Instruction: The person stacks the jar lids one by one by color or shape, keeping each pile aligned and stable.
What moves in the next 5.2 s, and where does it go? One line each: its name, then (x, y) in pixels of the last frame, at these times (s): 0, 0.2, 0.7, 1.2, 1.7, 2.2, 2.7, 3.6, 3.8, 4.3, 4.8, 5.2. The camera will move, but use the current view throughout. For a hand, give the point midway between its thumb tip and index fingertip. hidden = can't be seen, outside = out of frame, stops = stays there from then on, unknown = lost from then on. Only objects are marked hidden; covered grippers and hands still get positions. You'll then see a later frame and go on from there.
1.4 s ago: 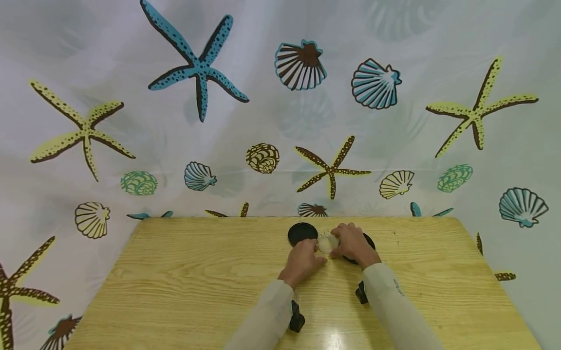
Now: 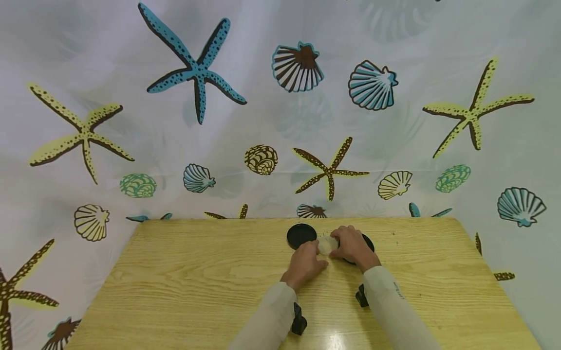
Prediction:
small translucent white lid: (326, 246) (326, 246) (326, 246) (325, 246) (325, 246) (324, 245) (321, 246) (319, 249) (317, 251) (314, 253) (310, 257) (306, 260)
left hand: (305, 245) (304, 244) (303, 247) (302, 243) (302, 242) (300, 242) (297, 245) (295, 245) (295, 245) (291, 248) (288, 251) (284, 254)
right hand: (310, 239) (310, 238) (310, 238) (309, 238) (308, 237) (308, 239) (305, 239) (303, 243) (303, 243) (301, 246) (297, 250) (295, 254)

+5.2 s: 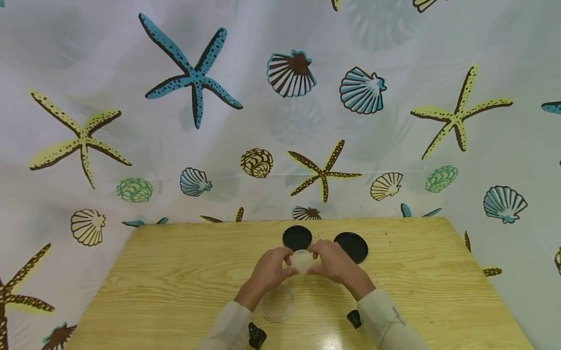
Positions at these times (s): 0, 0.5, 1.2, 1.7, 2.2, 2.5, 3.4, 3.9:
small translucent white lid: (302, 261) (297, 267) (291, 276) (285, 282) (282, 287) (281, 291) (277, 296) (277, 298)
left hand: (281, 255) (277, 259) (271, 266) (266, 271) (263, 277) (262, 282) (258, 289) (258, 289)
right hand: (291, 255) (287, 260) (282, 266) (276, 271) (274, 276) (272, 279) (270, 286) (270, 287)

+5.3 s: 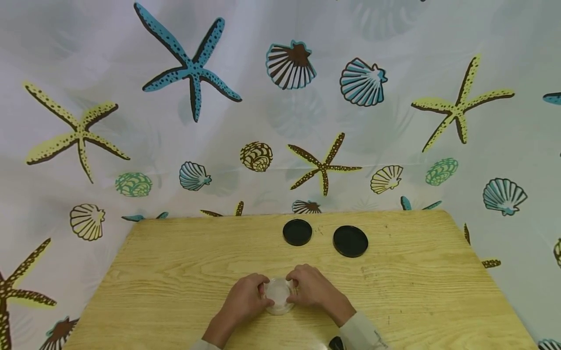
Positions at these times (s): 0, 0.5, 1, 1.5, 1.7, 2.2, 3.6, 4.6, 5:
left hand: (259, 281) (261, 271) (268, 261) (279, 251) (283, 249) (291, 241) (308, 234) (314, 236) (314, 237)
right hand: (271, 278) (278, 270) (289, 258) (299, 246) (303, 243) (316, 236) (335, 231) (337, 234) (337, 236)

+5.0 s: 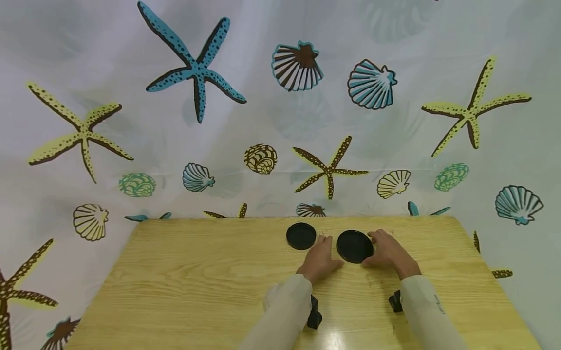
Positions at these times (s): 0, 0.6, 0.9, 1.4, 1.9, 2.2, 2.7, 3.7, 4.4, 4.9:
large black lid: (355, 247) (355, 246) (355, 246) (355, 246) (354, 246) (352, 247) (354, 247) (351, 250) (347, 254) (344, 259)
left hand: (318, 241) (322, 241) (323, 243) (323, 242) (321, 240) (320, 240) (320, 240) (318, 244) (314, 247) (310, 252)
right hand: (342, 240) (342, 242) (341, 242) (341, 243) (340, 241) (340, 240) (341, 241) (339, 244) (336, 248) (333, 252)

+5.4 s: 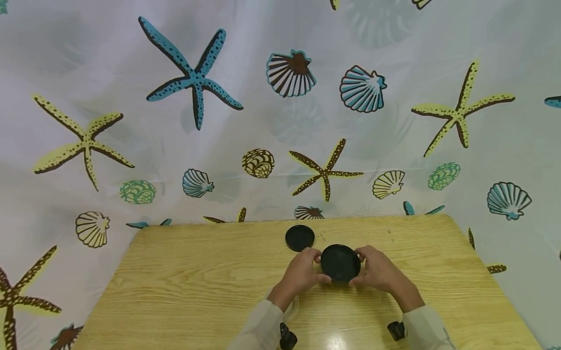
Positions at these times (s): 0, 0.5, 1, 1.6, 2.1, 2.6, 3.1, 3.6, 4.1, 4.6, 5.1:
large black lid: (340, 262) (337, 270) (335, 277) (333, 287) (332, 290) (331, 293) stops
left hand: (308, 258) (305, 265) (302, 273) (300, 283) (300, 285) (299, 289) (298, 289) (296, 282) (290, 271) (282, 258) (276, 245)
right hand: (330, 258) (326, 264) (324, 271) (322, 278) (322, 283) (320, 287) (321, 287) (324, 282) (324, 273) (322, 257) (317, 245)

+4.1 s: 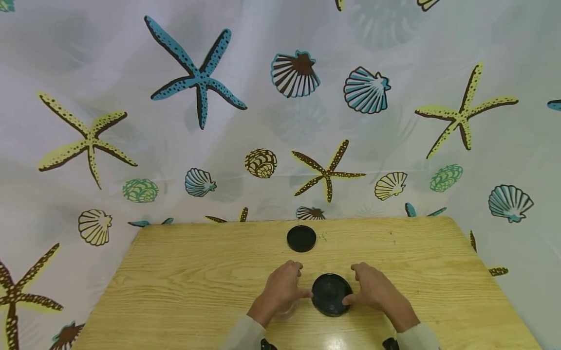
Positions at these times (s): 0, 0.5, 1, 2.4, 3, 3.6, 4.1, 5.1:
left hand: (291, 271) (283, 258) (277, 245) (273, 234) (275, 235) stops
right hand: (326, 273) (324, 258) (319, 246) (299, 232) (294, 234) (291, 237) (292, 236) (294, 233)

